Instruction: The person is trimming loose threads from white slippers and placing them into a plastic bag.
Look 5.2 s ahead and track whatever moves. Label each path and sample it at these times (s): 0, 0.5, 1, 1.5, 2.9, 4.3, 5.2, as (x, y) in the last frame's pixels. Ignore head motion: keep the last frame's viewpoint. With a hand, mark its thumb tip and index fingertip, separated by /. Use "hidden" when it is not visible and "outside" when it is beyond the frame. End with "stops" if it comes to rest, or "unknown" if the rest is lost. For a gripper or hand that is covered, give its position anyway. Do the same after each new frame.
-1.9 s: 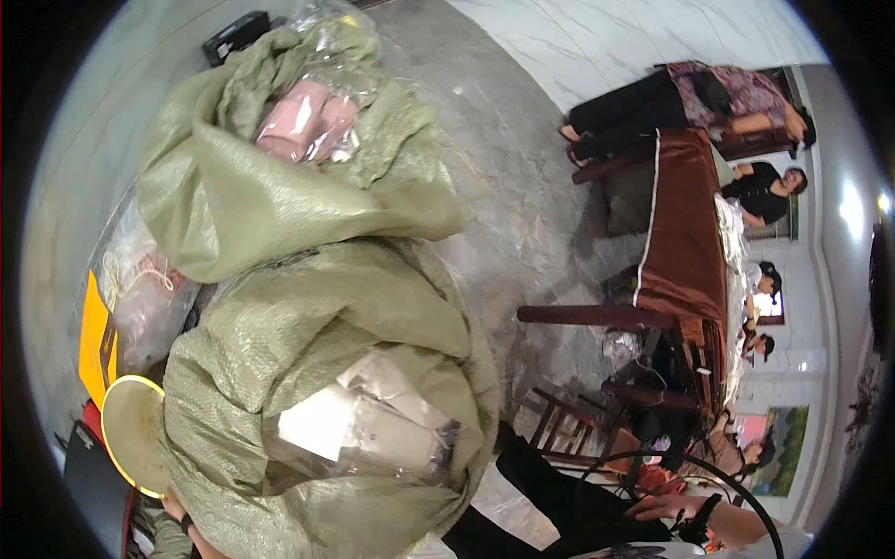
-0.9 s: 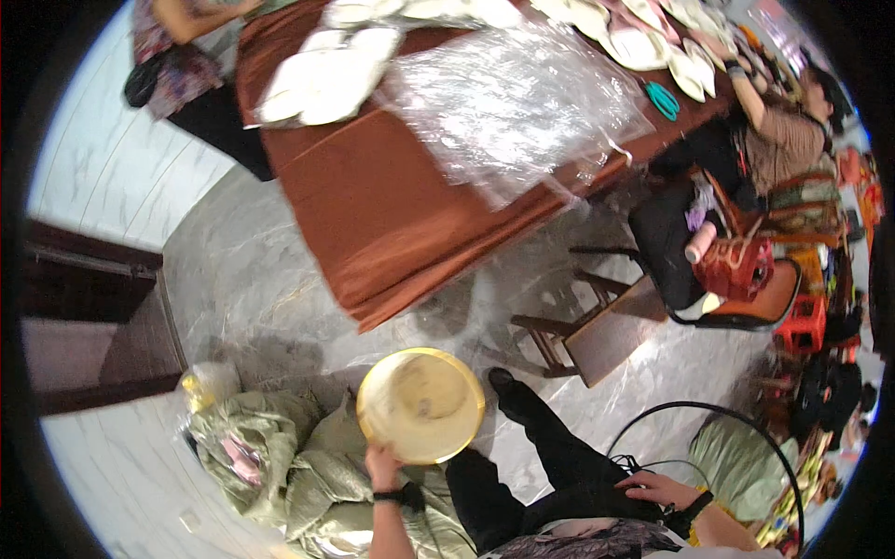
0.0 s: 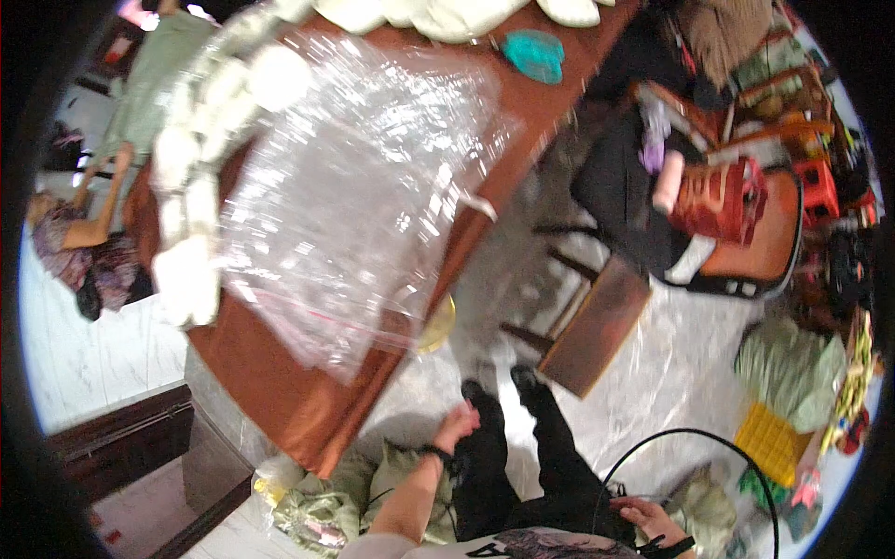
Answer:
white slipper: (200, 273) (200, 273) (200, 273) (200, 273) (204, 212) (352, 114) (386, 160)
white slipper: (172, 273) (172, 273) (172, 273) (172, 273) (242, 286) (432, 185) (440, 224)
clear plastic slipper bag: (186, 273) (186, 273) (186, 273) (186, 273) (212, 249) (375, 165) (394, 200)
left hand: (462, 418)/(463, 417) (358, 455)/(361, 430) (307, 358)/(287, 355) (328, 330)/(312, 344) (198, 253)/(198, 250) (310, 217)/(308, 210) (348, 247)/(333, 257)
right hand: (618, 508)/(610, 502) (598, 402)/(593, 381) (478, 81)/(471, 57) (488, 84)/(481, 64) (247, 214)/(252, 220) (434, 46)/(416, 75) (450, 96)/(440, 105)

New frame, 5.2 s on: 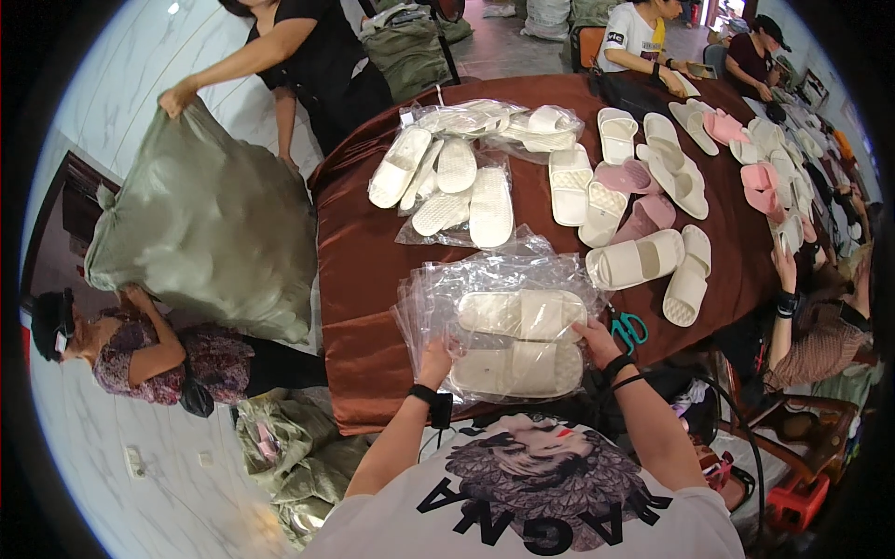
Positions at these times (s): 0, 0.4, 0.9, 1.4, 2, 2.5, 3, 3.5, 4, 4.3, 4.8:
white slipper: (520, 314) (508, 312) (513, 308) (500, 306) (494, 304) (482, 304) (464, 297) (353, 283) (431, 247) (483, 282) (499, 268)
white slipper: (517, 369) (507, 368) (507, 361) (500, 361) (491, 360) (484, 360) (468, 351) (385, 325) (459, 321) (506, 345) (504, 339)
clear plastic slipper bag: (506, 338) (496, 336) (498, 330) (490, 327) (486, 324) (489, 319) (498, 314) (496, 307) (501, 301) stops
left hand: (465, 349)/(453, 343) (478, 357)/(470, 345) (460, 339)/(460, 326) (447, 336)/(446, 322) (438, 329)/(439, 324) (421, 337)/(426, 333) (411, 320)/(414, 322) (310, 355)/(301, 340) (368, 320)/(375, 308) (418, 311)/(425, 311) (425, 325)/(433, 294)
right hand: (574, 322)/(568, 317) (578, 323)/(575, 316) (569, 317)/(566, 315) (559, 314)/(556, 315) (550, 317)/(547, 318) (539, 311)/(539, 316) (541, 327)/(546, 292) (546, 326)/(549, 293) (554, 326)/(556, 297) (551, 332)/(552, 302) (548, 317)/(553, 288)

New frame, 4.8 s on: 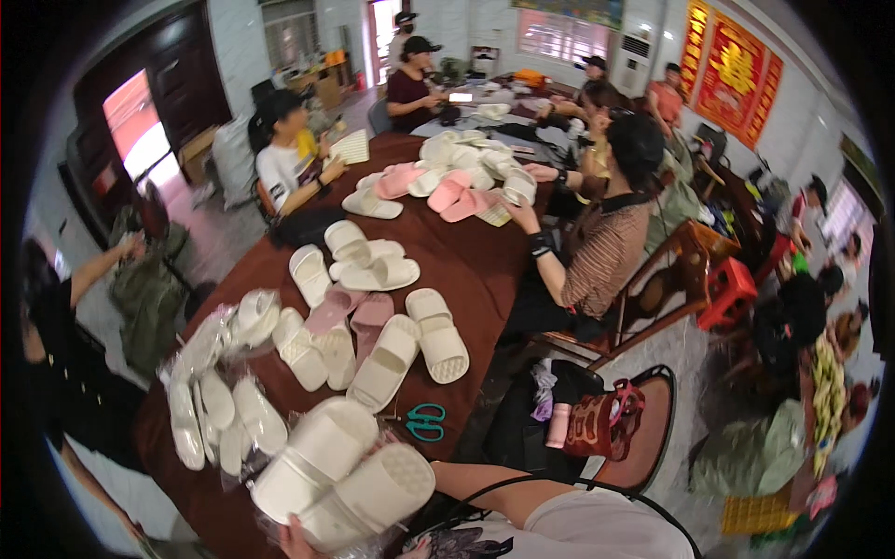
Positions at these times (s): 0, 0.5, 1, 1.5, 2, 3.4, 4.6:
teal-handled scissors: (421, 421) (421, 421) (421, 421) (421, 421) (421, 421) (429, 417) (352, 524)
white slipper: (316, 458) (314, 500) (316, 507) (318, 504) (319, 503) (300, 498) (301, 511)
white slipper: (366, 499) (362, 518) (352, 529) (358, 525) (362, 520) (331, 503) (302, 534)
left hand: (303, 536)/(289, 513) (313, 549)/(309, 543) (311, 550)/(311, 548) (308, 550)/(314, 544) (299, 547)/(308, 541) (307, 504)/(296, 494) (326, 519)/(323, 514)
right hand: (378, 460)/(363, 439) (384, 466)/(365, 444) (373, 448)/(356, 435) (377, 456)/(359, 437) (374, 458)/(355, 440) (443, 409)/(435, 400) (340, 519)/(354, 524)

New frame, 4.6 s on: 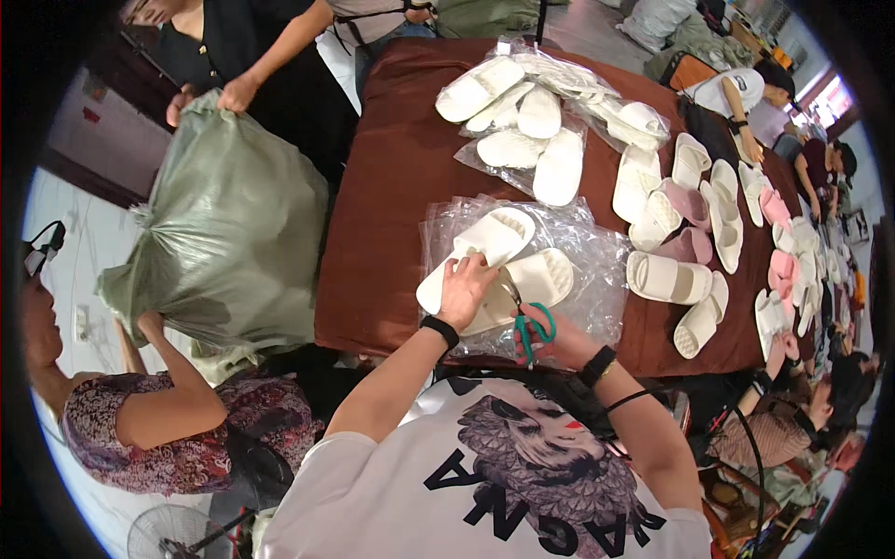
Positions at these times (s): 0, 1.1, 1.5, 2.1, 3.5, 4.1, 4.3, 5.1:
blue bucket with yellow rim: hidden hidden hidden hidden hidden hidden (425, 332) (414, 303)
teal-handled scissors: (527, 321) (528, 321) (527, 313) (526, 316) (631, 317) (645, 311) hidden hidden
left hand: (487, 282)/(491, 276) (491, 284)/(489, 280) (492, 285)/(490, 282) (491, 284)/(487, 282) (434, 287)/(446, 290) (394, 380)/(399, 374) (431, 364)/(436, 361) (446, 313)/(438, 313)
right hand: (529, 308)/(517, 319) (522, 305)/(514, 316) (520, 296)/(515, 308) (518, 297)/(511, 310) (628, 319)/(634, 296) (645, 308)/(641, 287) (652, 304)/(651, 294) (531, 295)/(535, 260)

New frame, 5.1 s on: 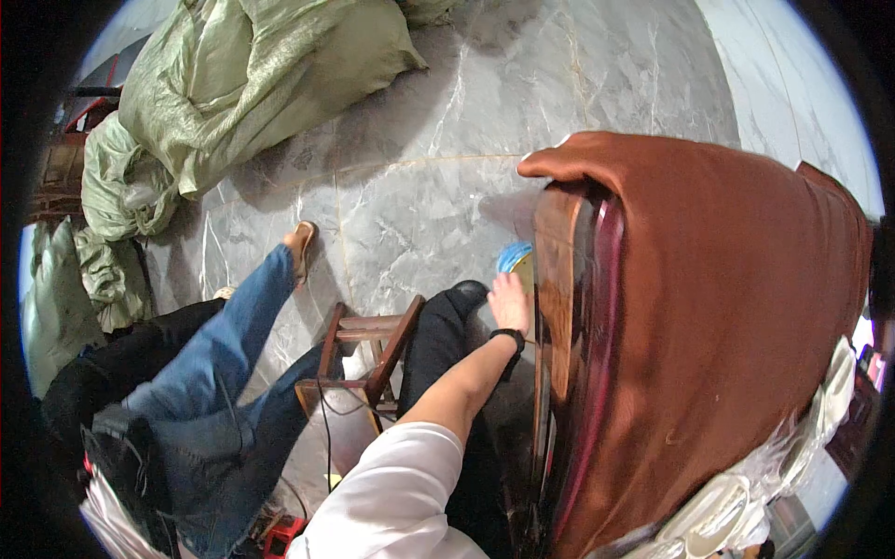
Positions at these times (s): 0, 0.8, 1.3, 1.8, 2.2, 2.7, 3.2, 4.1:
blue bucket with yellow rim: (519, 266) (526, 158) (524, 109) (524, 109) hidden hidden hidden hidden
white slipper: (680, 463) (680, 463) (680, 463) (680, 463) (686, 456) (703, 439) outside outside
white slipper: (627, 519) (627, 519) (627, 519) (627, 519) (627, 519) (642, 513) outside outside
left hand: (500, 292)/(496, 280) (540, 248)/(530, 236) (525, 255)/(516, 247) (358, 279)/(366, 273) (673, 505)/(696, 492) (707, 493)/(693, 488) outside outside
right hand: (606, 518)/(647, 498) (680, 434)/(701, 414) (688, 413)/(707, 393) outside/(592, 555) outside (636, 516)/(645, 498) outside outside

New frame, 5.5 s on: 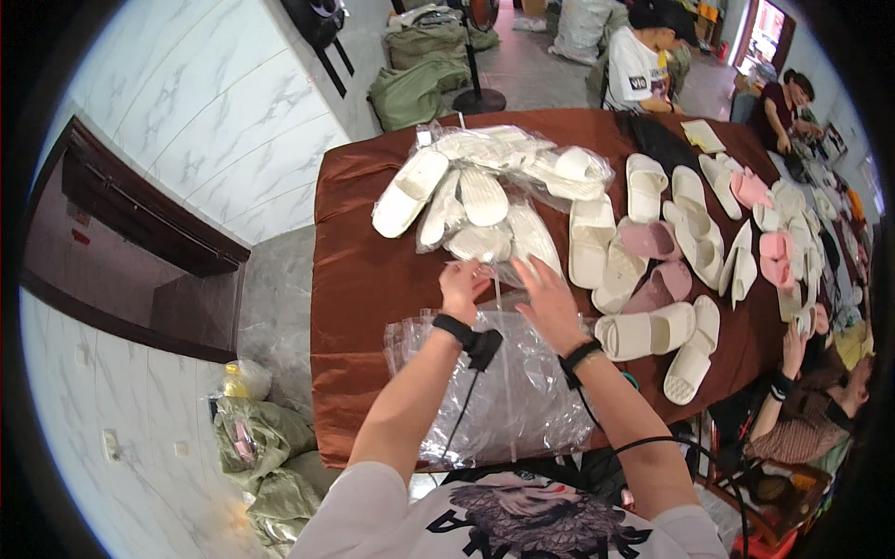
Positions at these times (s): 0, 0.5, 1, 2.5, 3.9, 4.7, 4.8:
bagged pair of white slippers: (509, 243) (550, 225) (531, 390) (515, 414) stops
left hand: (476, 260)/(478, 264) (451, 310)/(456, 304) (399, 390)/(419, 380) (429, 422)/(433, 424) (494, 492)/(498, 487) (591, 517)/(600, 512) (594, 515)/(603, 511)
right hand: (529, 306)/(522, 264) (589, 212)/(586, 205) (596, 375)/(586, 364) (601, 485)/(581, 478) (616, 499)/(599, 493) (599, 537)/(604, 527) (604, 536)/(610, 527)

